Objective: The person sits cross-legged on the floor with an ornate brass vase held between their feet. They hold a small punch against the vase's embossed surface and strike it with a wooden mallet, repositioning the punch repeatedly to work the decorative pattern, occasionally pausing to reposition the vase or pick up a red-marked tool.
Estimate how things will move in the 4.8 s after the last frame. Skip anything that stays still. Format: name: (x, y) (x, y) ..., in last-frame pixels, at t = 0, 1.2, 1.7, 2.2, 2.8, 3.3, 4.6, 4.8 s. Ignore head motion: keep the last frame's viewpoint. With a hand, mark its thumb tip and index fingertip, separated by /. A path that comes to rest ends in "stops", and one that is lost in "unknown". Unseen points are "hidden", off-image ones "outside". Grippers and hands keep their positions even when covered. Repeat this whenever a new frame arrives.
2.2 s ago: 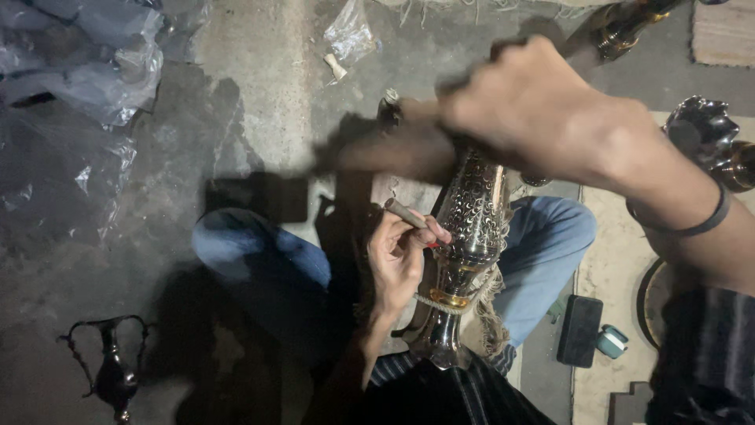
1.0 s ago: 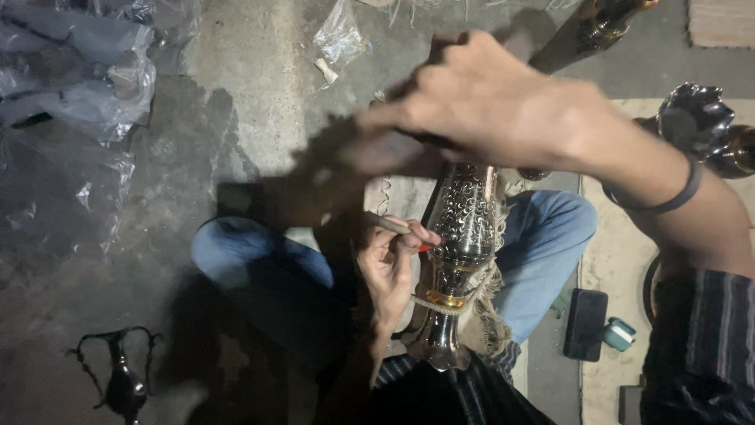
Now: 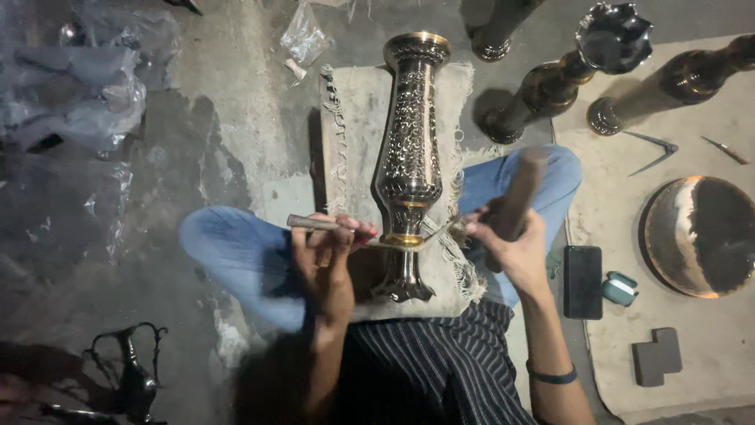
wooden stick mallet: (516, 203) (446, 251) (453, 263) (505, 192) (444, 161) (439, 151) (473, 121) (495, 190)
small metal punch: (321, 224) (310, 194) (347, 186) (381, 181) (377, 180) (380, 185) (353, 185) (376, 185)
thin rope strap: (413, 246) (379, 233) (383, 260) (394, 245) stops
left hand: (345, 230)/(331, 223) (329, 200)/(323, 188) (362, 198)/(361, 177) (377, 192)/(387, 171) (375, 189)/(386, 179) (380, 198)/(383, 180) (368, 190)/(366, 181) (376, 195)/(380, 174)
right hand: (470, 227)/(484, 213) (426, 268)/(429, 250) (420, 278)/(430, 262) (464, 194)/(482, 190) (478, 170)/(440, 131) (481, 174)/(437, 124) (455, 151)/(473, 118) (463, 189)/(475, 173)

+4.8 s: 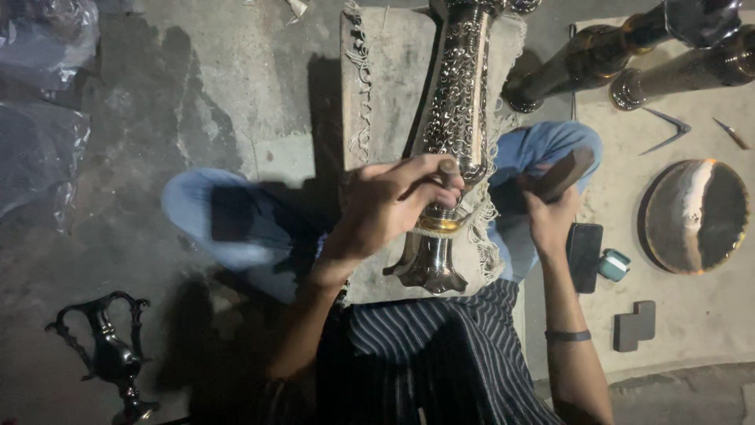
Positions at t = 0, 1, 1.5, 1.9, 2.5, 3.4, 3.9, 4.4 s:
wooden stick mallet: (559, 178) (545, 124) (599, 96) (573, 105) (542, 144) (586, 157) (534, 187) (549, 188)
small metal punch: (448, 174) (458, 171) (458, 171) (457, 170) (457, 177) (479, 175) (410, 191) (401, 238)
thin rope strap: (439, 233) (439, 233) (439, 233) (439, 233) (439, 233) (439, 233) (434, 234) (448, 204)
left hand: (446, 186)/(456, 161) (451, 185)/(461, 163) (445, 188)/(454, 170) (444, 182)/(458, 163) (449, 183)/(455, 175) (467, 193)/(482, 172) (423, 196)/(423, 187) (423, 238)/(412, 232)
right hand: (520, 174)/(535, 156) (576, 151)/(565, 89) (576, 155)/(579, 97) (588, 156)/(587, 95) (602, 174)/(596, 111) (609, 171)/(617, 126) (512, 232)/(525, 191) (482, 219)/(503, 204)

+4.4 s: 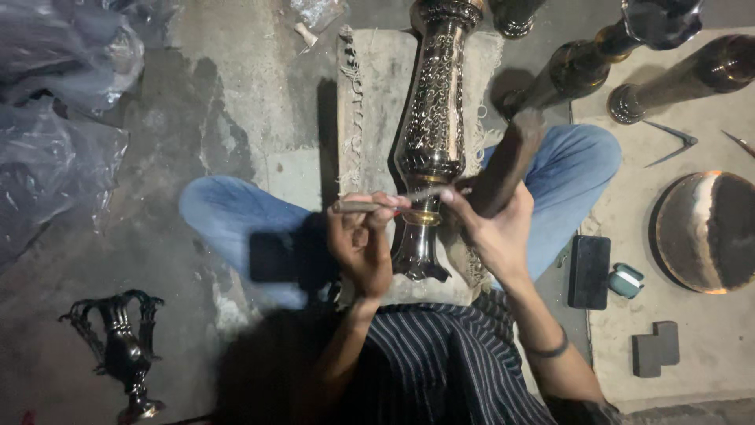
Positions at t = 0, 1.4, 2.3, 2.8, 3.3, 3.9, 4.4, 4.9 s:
wooden stick mallet: (505, 168) (560, 244) (560, 198) (558, 222) (537, 239) (521, 216) (569, 173) (501, 177)
small metal punch: (363, 208) (460, 205) (495, 208) (494, 224) (491, 225) (489, 227) (478, 223) (446, 221)
thin rope strap: (425, 194) hidden (366, 216) stops
left hand: (383, 208)/(374, 203) (474, 230)/(471, 199) (469, 229)/(496, 203) (476, 229)/(484, 220) (472, 243)/(492, 215) (462, 243)/(480, 228) (459, 245)/(478, 220) (445, 241)/(445, 213)
right hand: (445, 198)/(466, 185) (516, 246)/(530, 242) (515, 223)/(530, 190) (514, 231)/(547, 198) (501, 254)/(521, 227) (503, 237)/(521, 215) (524, 217)/(550, 168) (526, 212)/(511, 147)

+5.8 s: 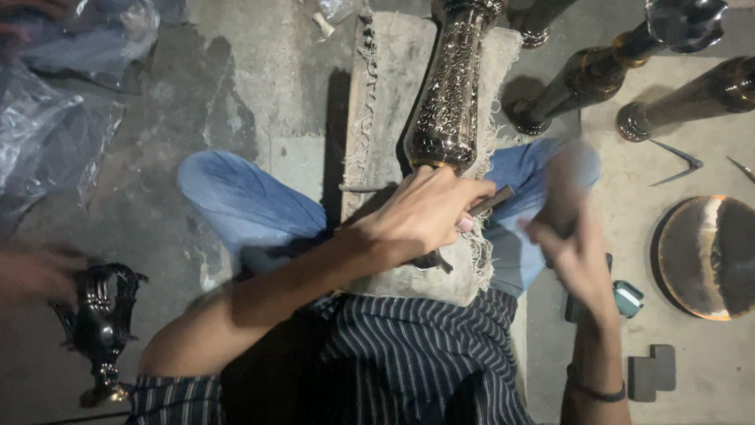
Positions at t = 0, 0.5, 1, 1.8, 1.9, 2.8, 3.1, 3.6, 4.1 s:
wooden stick mallet: (564, 191) hidden hidden hidden hidden hidden hidden (641, 206) (545, 190)
small metal punch: (488, 203) (494, 199) (491, 198) (492, 195) (492, 195) (484, 188) (479, 187) (491, 197) (492, 201)
left hand: (465, 223)/(485, 198) (474, 222)/(499, 187) (470, 225)/(494, 190) (473, 221)/(490, 189) (474, 219)/(497, 180) (475, 215)/(491, 178) (467, 212)/(489, 174) (470, 223)/(494, 188) (464, 221)/(489, 198)
right hand: (527, 219)/(557, 181) (663, 236)/(718, 193) (570, 135)/(602, 108) (544, 97)/(567, 79) (546, 97)/(568, 82) (569, 130)/(580, 129) (669, 238)/(667, 234) (570, 219)/(591, 220) (525, 216)/(547, 164)

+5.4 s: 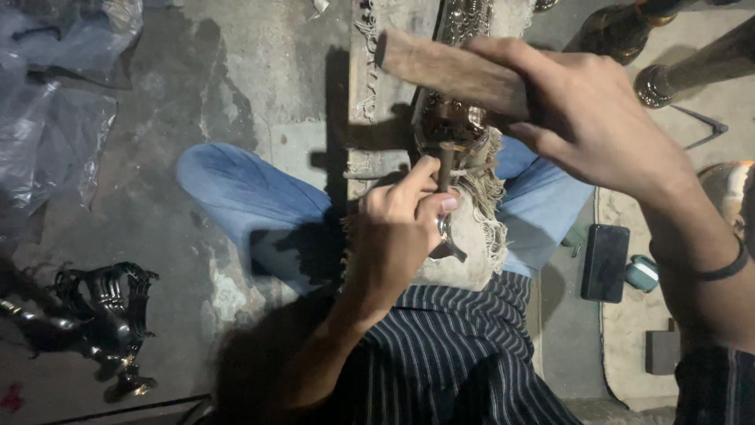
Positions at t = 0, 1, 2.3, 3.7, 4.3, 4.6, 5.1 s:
wooden stick mallet: (462, 77) (599, 175) (491, 131) (442, 263) (533, 209) (578, 191) (641, 143)
small metal punch: (445, 169) (502, 201) (472, 175) (376, 165) (410, 144) (479, 165) (499, 170)
left hand: (447, 195)/(442, 179) (475, 223)/(508, 180) (448, 200)/(469, 159) (403, 176)/(398, 164) (433, 164)/(424, 145) (478, 201)/(484, 157) (487, 200)/(501, 165)
right hand: (509, 135)/(473, 72) (545, 217)/(566, 162) (518, 167)/(503, 101) (467, 277)/(467, 242) (497, 233)/(515, 208) (531, 178)/(547, 177) (579, 162)/(615, 131)

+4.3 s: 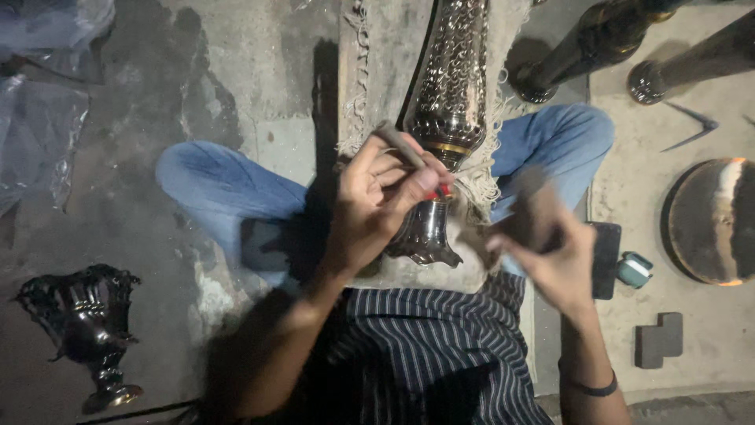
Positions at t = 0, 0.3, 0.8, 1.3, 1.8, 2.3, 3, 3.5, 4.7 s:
wooden stick mallet: (533, 215) (577, 194) (648, 148) (573, 185) (576, 174) (561, 179) (468, 108) (483, 124) (607, 149)
small metal punch: (407, 151) (480, 173) (501, 178) (507, 197) (502, 189) (493, 191) (425, 169) (433, 177) (473, 183)
left hand: (432, 173)/(422, 152) (479, 211)/(485, 164) (489, 210)/(503, 172) (485, 222)/(490, 201) (471, 213)/(503, 184) (467, 211)/(491, 178) (428, 193)/(425, 174) (432, 193)/(431, 176) (448, 202)/(475, 169)
right hand: (496, 240)/(515, 214) (530, 180)/(545, 179) (583, 167)/(620, 134) (547, 217)/(564, 169) (547, 204)/(570, 162) (539, 212)/(552, 150) (528, 134)/(485, 65) (520, 155)/(505, 105) (551, 173)/(588, 134)

